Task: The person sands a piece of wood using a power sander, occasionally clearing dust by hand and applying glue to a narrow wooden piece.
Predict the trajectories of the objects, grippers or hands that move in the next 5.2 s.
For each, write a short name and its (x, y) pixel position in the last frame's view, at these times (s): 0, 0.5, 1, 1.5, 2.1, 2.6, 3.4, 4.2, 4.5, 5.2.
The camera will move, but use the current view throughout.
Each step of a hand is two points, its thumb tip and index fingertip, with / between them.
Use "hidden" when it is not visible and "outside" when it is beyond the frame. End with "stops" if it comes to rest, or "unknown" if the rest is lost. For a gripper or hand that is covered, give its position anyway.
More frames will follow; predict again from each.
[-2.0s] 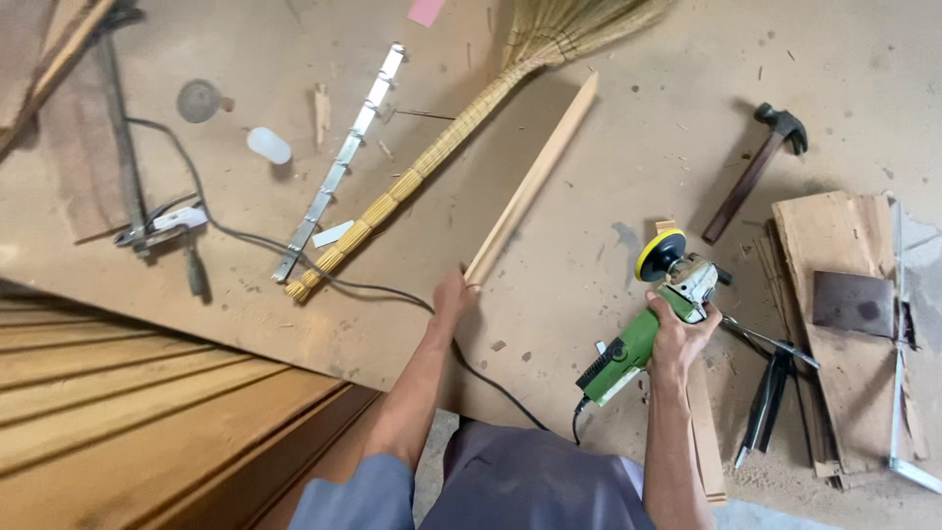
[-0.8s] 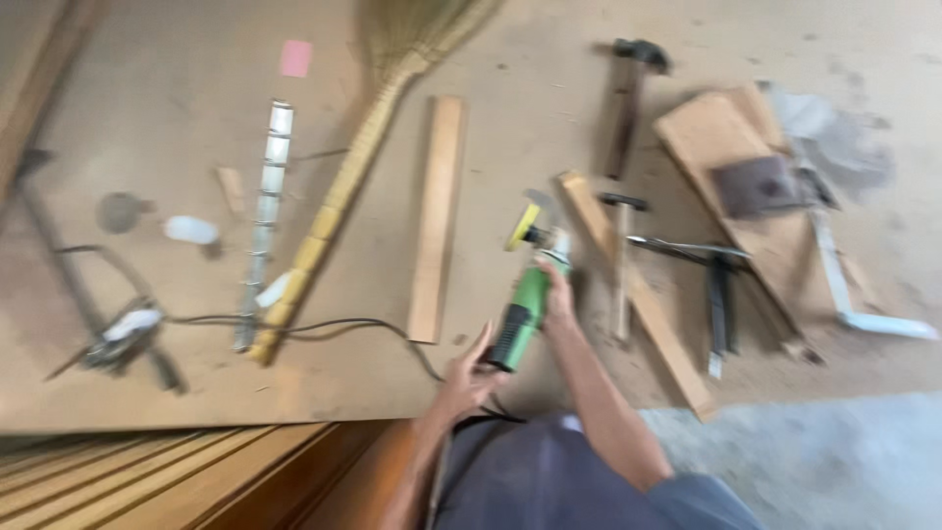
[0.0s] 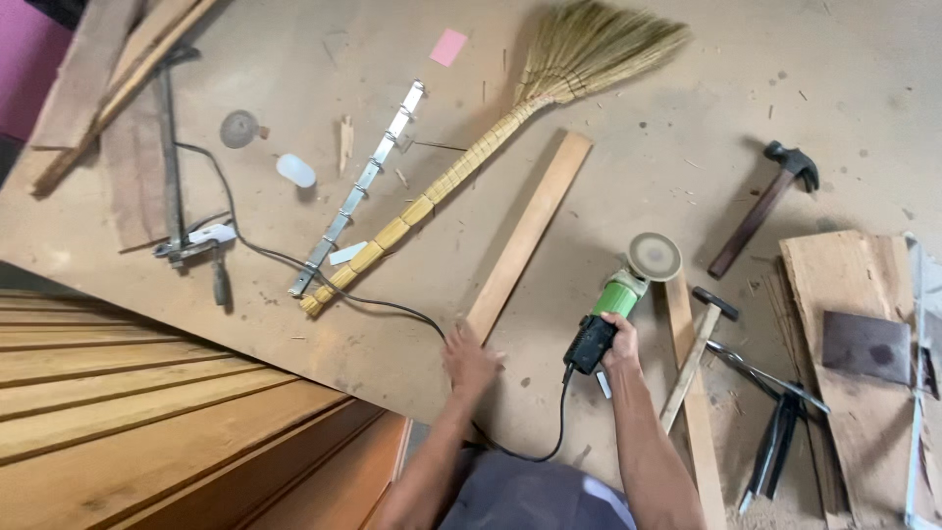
narrow light wooden plank: (527, 240) (507, 224) (513, 226) (537, 207) (553, 190) stops
small white glue bottle: (296, 171) (296, 171) (296, 171) (296, 171) (296, 171) (427, 210) (524, 275) (519, 287) (509, 292) (509, 298)
left hand: (499, 360)/(458, 320) (453, 302)/(477, 304) (455, 306)/(460, 305) (484, 292)/(489, 282) (312, 181)/(263, 161) (435, 214)/(425, 204) (504, 312)/(500, 302) (367, 212)/(364, 198) (326, 243)/(313, 230) (412, 202)/(405, 200)
right hand: (597, 309)/(597, 314) (603, 306)/(617, 313) (587, 350)/(635, 348) (512, 382)/(529, 346) (508, 382)/(519, 344) (494, 323)/(529, 286) (518, 271)/(534, 281) (505, 286)/(534, 284) (491, 296)/(522, 282) (494, 306)/(518, 287)

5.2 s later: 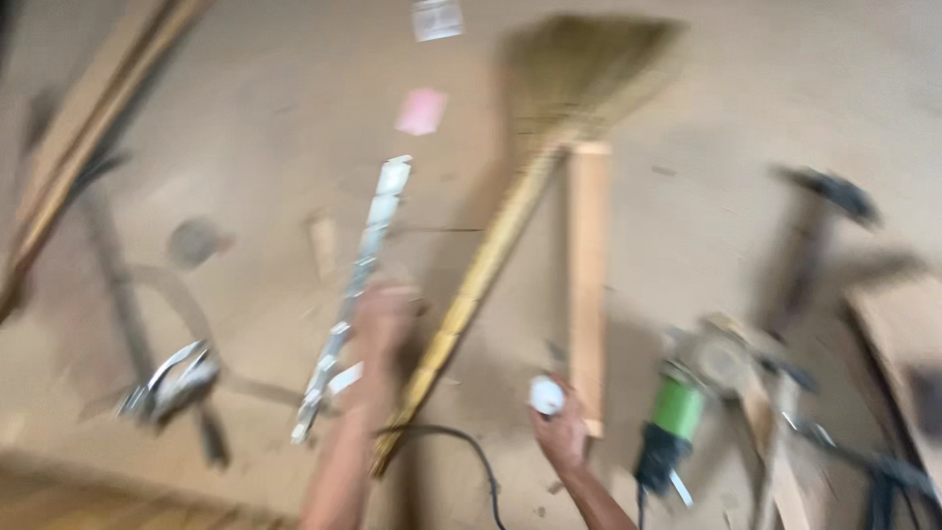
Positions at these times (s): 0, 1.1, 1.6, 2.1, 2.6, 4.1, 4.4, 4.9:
small white glue bottle: (546, 395) (560, 405) (564, 408) (568, 410) (554, 400) (548, 388) (549, 388) (567, 388)
left hand: (418, 307)/(410, 307) (327, 233)/(310, 211) (321, 199)/(297, 183) (314, 252)/(332, 216) (315, 278)/(311, 256) (327, 482)/(296, 484) (334, 502)/(302, 504) (368, 479)/(349, 465)

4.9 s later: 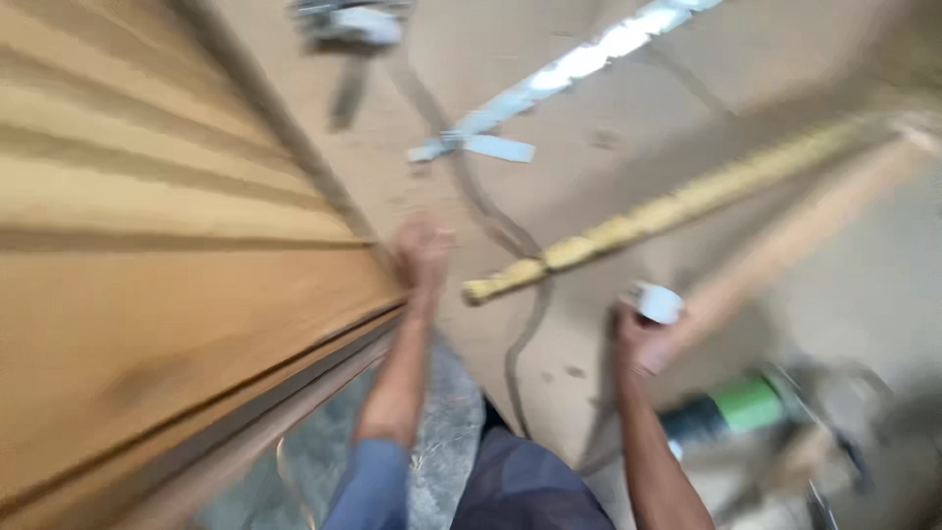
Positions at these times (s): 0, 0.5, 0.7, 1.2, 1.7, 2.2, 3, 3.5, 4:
small white glue bottle: (656, 303) (698, 336) (681, 293) (663, 245) (665, 242) (668, 241) (667, 245) (650, 261) (614, 360)
left hand: (425, 245)/(417, 221) (421, 208)/(412, 217) (413, 207)/(406, 213) (410, 203)/(404, 214) (412, 202)/(407, 217) (413, 202)/(407, 215) (412, 203)/(406, 217) (409, 203)/(403, 214) (413, 157)/(424, 171)
right hand: (623, 299)/(669, 297) (665, 329)/(703, 342) (658, 286)/(682, 299) (658, 227)/(654, 247) (670, 228)/(658, 243) (676, 228)/(661, 240) (677, 239)/(665, 239) (636, 257)/(655, 259) (590, 360)/(626, 354)

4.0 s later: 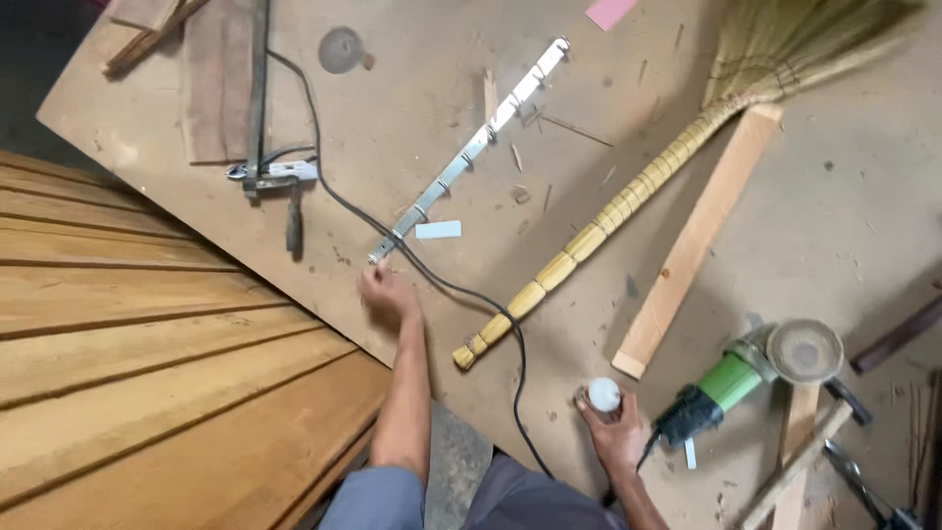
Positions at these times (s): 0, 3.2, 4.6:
left hand: (377, 265)/(390, 273) (581, 223)/(578, 230) (645, 278)/(642, 280)

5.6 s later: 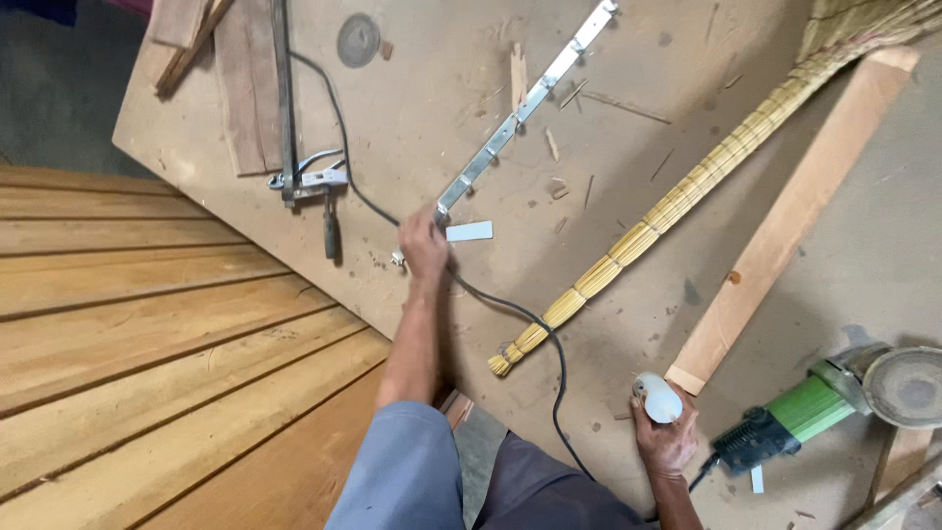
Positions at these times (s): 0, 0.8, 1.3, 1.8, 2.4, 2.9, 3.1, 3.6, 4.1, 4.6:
left hand: (433, 221)/(440, 204) (421, 219)/(416, 211) (409, 234)/(402, 230) (423, 314)/(420, 304) (418, 306)/(415, 311) (709, 284)/(701, 283) (725, 275)/(718, 273) (728, 276)/(718, 273) (725, 273)/(721, 272) (709, 257)/(707, 256)

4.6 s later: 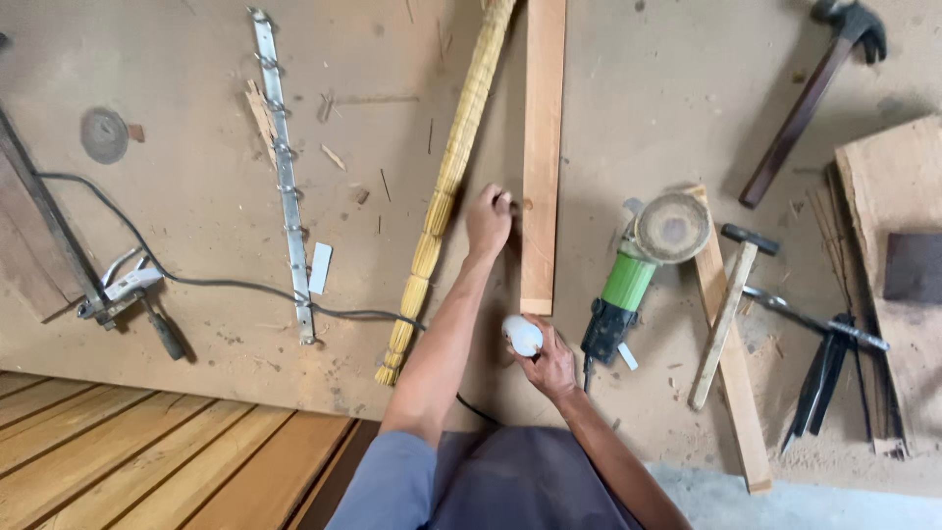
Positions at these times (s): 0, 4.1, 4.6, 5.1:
small white glue bottle: (523, 336) (531, 314) (535, 308) (538, 301)
left hand: (509, 197)/(509, 196) outside (491, 1)/outside outside
right hand: (505, 346)/(526, 314) (540, 312)/(543, 295) unknown

